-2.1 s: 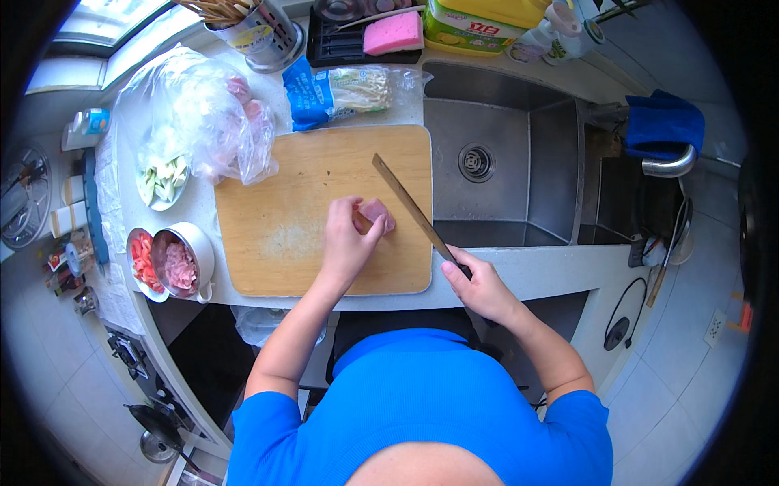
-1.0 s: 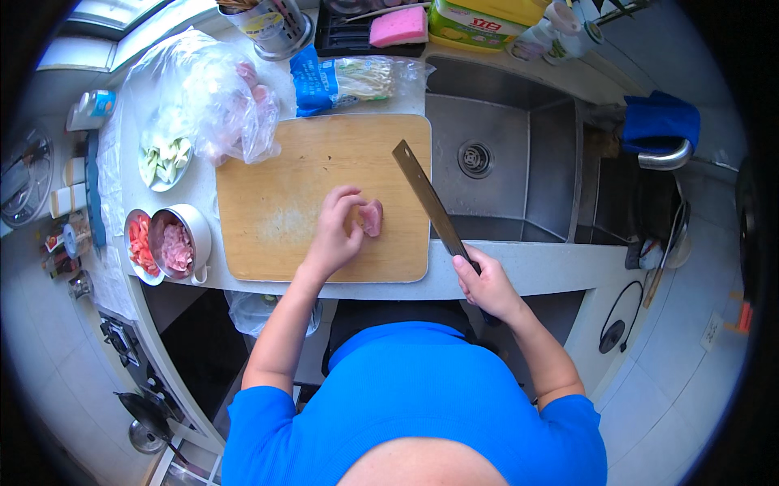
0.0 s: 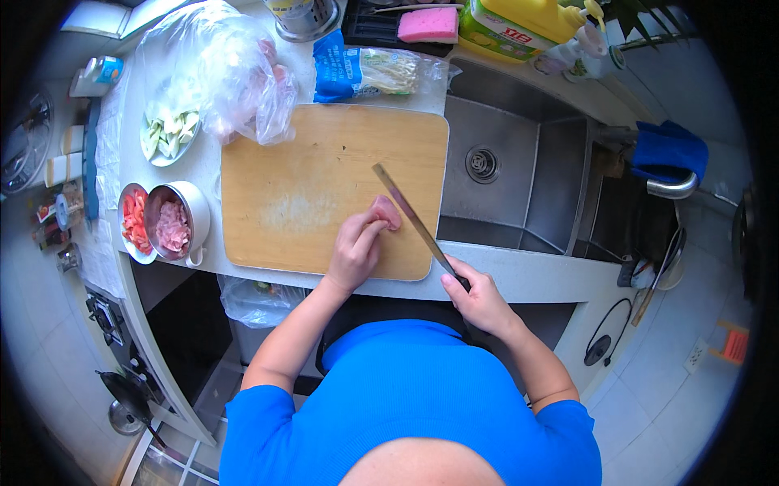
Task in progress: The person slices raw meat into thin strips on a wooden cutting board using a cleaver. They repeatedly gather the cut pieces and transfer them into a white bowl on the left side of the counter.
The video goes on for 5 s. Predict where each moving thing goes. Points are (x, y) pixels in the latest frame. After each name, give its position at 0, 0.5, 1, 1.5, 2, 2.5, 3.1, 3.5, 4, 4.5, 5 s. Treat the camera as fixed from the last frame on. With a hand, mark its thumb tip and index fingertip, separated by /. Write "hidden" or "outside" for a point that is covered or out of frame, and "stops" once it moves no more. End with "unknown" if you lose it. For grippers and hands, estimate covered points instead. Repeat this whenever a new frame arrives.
steel cleaver with black handle: (415, 220) (403, 235) (409, 230) (399, 223) (370, 200) (359, 163) (393, 228) (388, 181) (433, 196) (414, 208) (400, 221)
left hand: (374, 232)/(381, 221) (375, 215)/(373, 209) (380, 215)/(376, 210) (380, 217)/(376, 213) (381, 220)/(376, 215) (384, 225)/(385, 213) (372, 224)/(378, 213) (373, 226)/(378, 217) (378, 211)/(381, 198) (382, 240)/(394, 214) (380, 226)/(382, 208)
right hand: (440, 279)/(438, 258) (444, 282)/(441, 268) (451, 273)/(444, 264) (436, 264)/(432, 257) (407, 243)/(406, 229) (391, 198)/(381, 210) (430, 269)/(427, 253) (426, 221)/(421, 241) (468, 241)/(452, 261) (440, 269)/(441, 238) (438, 274)/(443, 244)

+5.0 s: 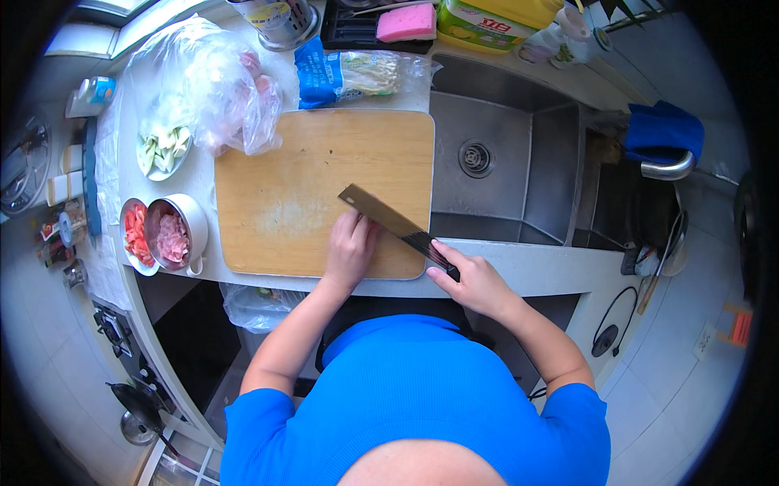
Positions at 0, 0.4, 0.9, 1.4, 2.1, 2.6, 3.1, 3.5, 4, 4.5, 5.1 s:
steel cleaver with black handle: (392, 221) (391, 220) (380, 217) (385, 185) (377, 184) (361, 214) (382, 202) (388, 212) (334, 198) (384, 227) (378, 225)
chunk of raw pink meat: (375, 204) (371, 201) (374, 205) (381, 217) (381, 221) (381, 220) (380, 219) (377, 218) hidden hidden hidden
right hand: (432, 272)/(436, 241) (429, 254)/(432, 232) (427, 252)/(428, 229) (425, 225)/(422, 212) (415, 228)/(414, 210) (403, 242)/(405, 222) (426, 235)/(424, 219) (427, 252)/(424, 232) (380, 233)/(382, 215) (428, 255)/(431, 234) (426, 252)/(427, 230)

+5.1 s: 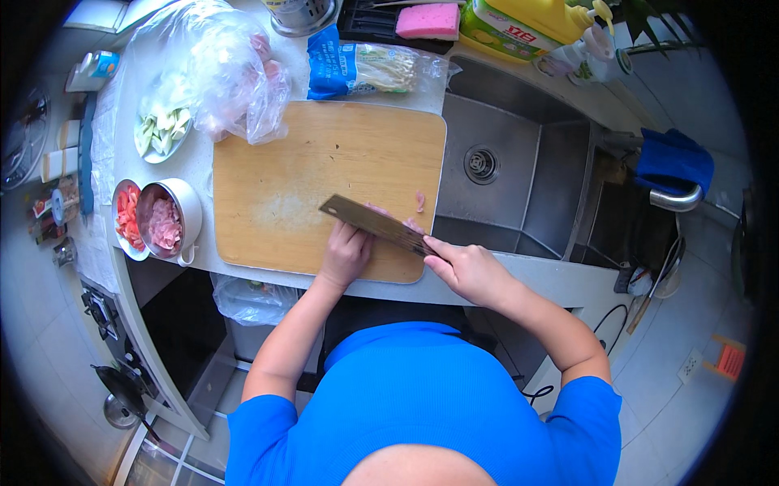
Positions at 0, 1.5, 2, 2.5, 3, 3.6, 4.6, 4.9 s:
steel cleaver with black handle: (380, 226) (382, 231) (382, 194) (374, 230) (349, 200) (374, 224) (363, 189) (381, 229)
right hand: (427, 258)/(429, 235) (428, 264)/(429, 242) (419, 240)/(418, 223) (419, 264)/(424, 232) (403, 238)/(400, 224) (413, 259)/(417, 235) (410, 227)/(406, 213) (424, 257)/(426, 235)

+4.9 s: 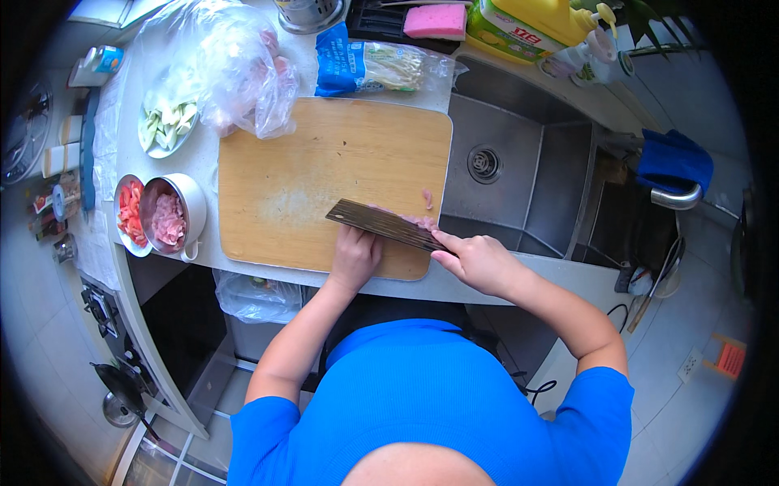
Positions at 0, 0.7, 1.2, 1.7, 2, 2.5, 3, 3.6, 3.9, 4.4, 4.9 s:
steel cleaver with black handle: (387, 226) (390, 223) (386, 227) (384, 220) (387, 228) (378, 219) (345, 205) (409, 201) (405, 196) (423, 190) (385, 205)
left hand: (375, 235)/(379, 220) (380, 233)/(387, 221) (377, 232)/(387, 220) (378, 233)/(382, 222) (380, 234)/(387, 219) (374, 237)/(378, 227) (380, 232)/(386, 217) (374, 206)/(368, 184) (371, 194)/(371, 188) (372, 203)/(369, 194) (373, 225)/(378, 206)
right hand: (430, 253)/(431, 233) (436, 263)/(435, 243) (422, 263)/(426, 238) (430, 262)/(429, 241) (421, 267)/(423, 244) (422, 262)/(423, 244) (382, 248)/(389, 226) (447, 241)/(431, 266) (452, 239)/(430, 268) (453, 230)/(438, 255) (421, 251)/(418, 238)

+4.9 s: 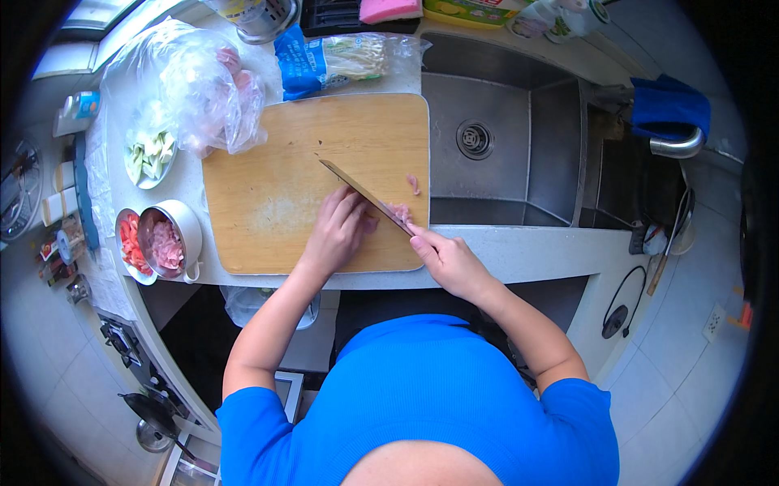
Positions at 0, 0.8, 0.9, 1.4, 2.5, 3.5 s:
steel cleaver with black handle: (370, 198) (370, 212) (372, 211) (350, 175) (346, 183) (346, 201)
right hand: (413, 240)/(410, 227) (411, 255)/(419, 228) (414, 253)/(419, 228) (393, 216)/(393, 202) (393, 218)/(391, 205) (393, 236)/(395, 221)

